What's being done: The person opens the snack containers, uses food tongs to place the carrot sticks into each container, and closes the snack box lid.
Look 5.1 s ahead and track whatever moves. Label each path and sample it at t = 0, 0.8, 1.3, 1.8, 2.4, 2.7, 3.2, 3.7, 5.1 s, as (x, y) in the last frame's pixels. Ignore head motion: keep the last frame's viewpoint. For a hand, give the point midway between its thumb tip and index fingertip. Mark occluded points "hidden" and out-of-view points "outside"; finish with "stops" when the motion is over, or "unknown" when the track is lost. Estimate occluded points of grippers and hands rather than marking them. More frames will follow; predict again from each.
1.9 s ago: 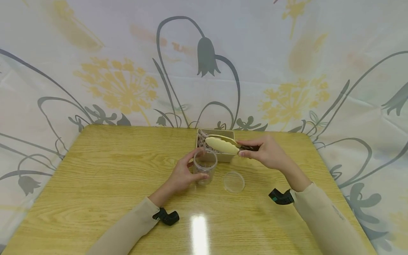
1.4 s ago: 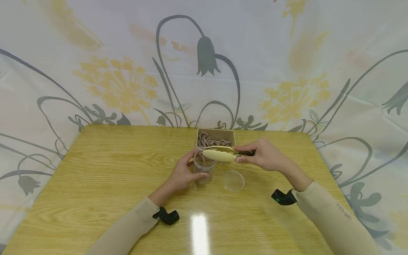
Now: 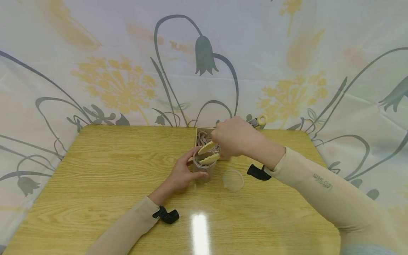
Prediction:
yellow-tipped food tongs: (218, 147) (235, 133) (228, 140) (226, 140) (227, 141) (232, 138) (236, 134) (237, 130) (235, 153)
bunch of brownish snack sticks: hidden hidden hidden hidden hidden (207, 138) (209, 131) (207, 124) (202, 150)
right hand: (225, 152) (234, 134) (225, 141) (224, 142) (226, 143) (231, 141) (235, 135) (237, 132) (235, 153)

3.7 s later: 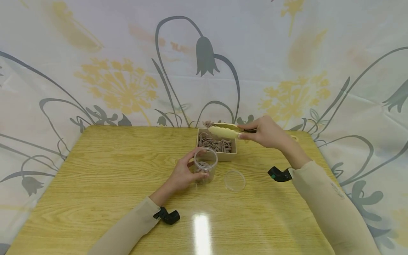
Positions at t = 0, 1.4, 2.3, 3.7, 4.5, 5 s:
yellow-tipped food tongs: (238, 131) (236, 153) (239, 151) (234, 142) (234, 141) (230, 141)
bunch of brownish snack sticks: (208, 125) (203, 150) hidden hidden hidden hidden
right hand: (239, 133) (236, 154) (239, 152) (235, 144) (233, 142) (227, 140)

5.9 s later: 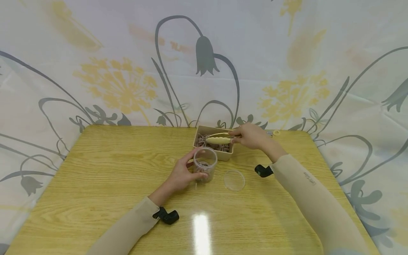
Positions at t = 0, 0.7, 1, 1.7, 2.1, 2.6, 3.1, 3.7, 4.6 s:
yellow-tipped food tongs: (231, 137) (233, 130) (233, 134) (235, 153) (235, 153) (236, 145) (234, 135) (226, 137) (225, 136)
bunch of brownish snack sticks: hidden (202, 130) (200, 135) (200, 156) hidden hidden hidden hidden hidden
right hand: (230, 138) (233, 131) (234, 135) (235, 153) (235, 153) (236, 144) (233, 135) (224, 138) (225, 139)

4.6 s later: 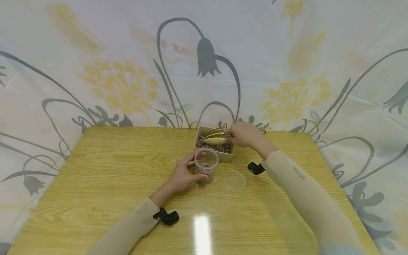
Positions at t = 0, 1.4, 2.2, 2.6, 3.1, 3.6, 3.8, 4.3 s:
yellow-tipped food tongs: (226, 137) (239, 135) (237, 151) (237, 151) (236, 139) (228, 139) (227, 138) (221, 138)
bunch of brownish snack sticks: (203, 141) (204, 133) (202, 152) (205, 164) hidden hidden hidden hidden
right hand: (226, 140) (240, 136) (237, 152) (238, 150) (236, 139) (227, 138) (225, 138) (222, 141)

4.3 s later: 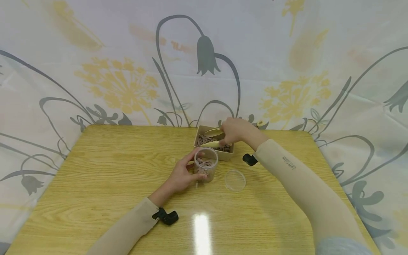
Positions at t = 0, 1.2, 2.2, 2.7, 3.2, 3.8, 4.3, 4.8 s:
yellow-tipped food tongs: (221, 137) (221, 140) (232, 132) (239, 133) (241, 148) (239, 151) (239, 151) (241, 137)
bunch of brownish snack sticks: hidden hidden (206, 129) (211, 130) (206, 149) (205, 153) (205, 155) hidden
right hand: (222, 140) (219, 143) (231, 133) (240, 136) (240, 149) (238, 152) (238, 152) (240, 138)

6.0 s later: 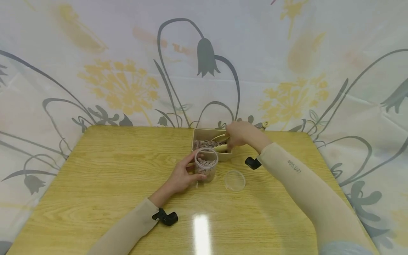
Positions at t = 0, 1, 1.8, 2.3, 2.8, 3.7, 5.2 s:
yellow-tipped food tongs: (229, 141) (232, 138) (233, 138) (236, 133) (237, 131) (231, 151) (227, 147)
bunch of brownish snack sticks: hidden (211, 140) (211, 140) (210, 133) (207, 131) (201, 149) (199, 156)
right hand: (229, 145) (232, 138) (232, 139) (234, 135) (236, 133) (231, 152) (225, 150)

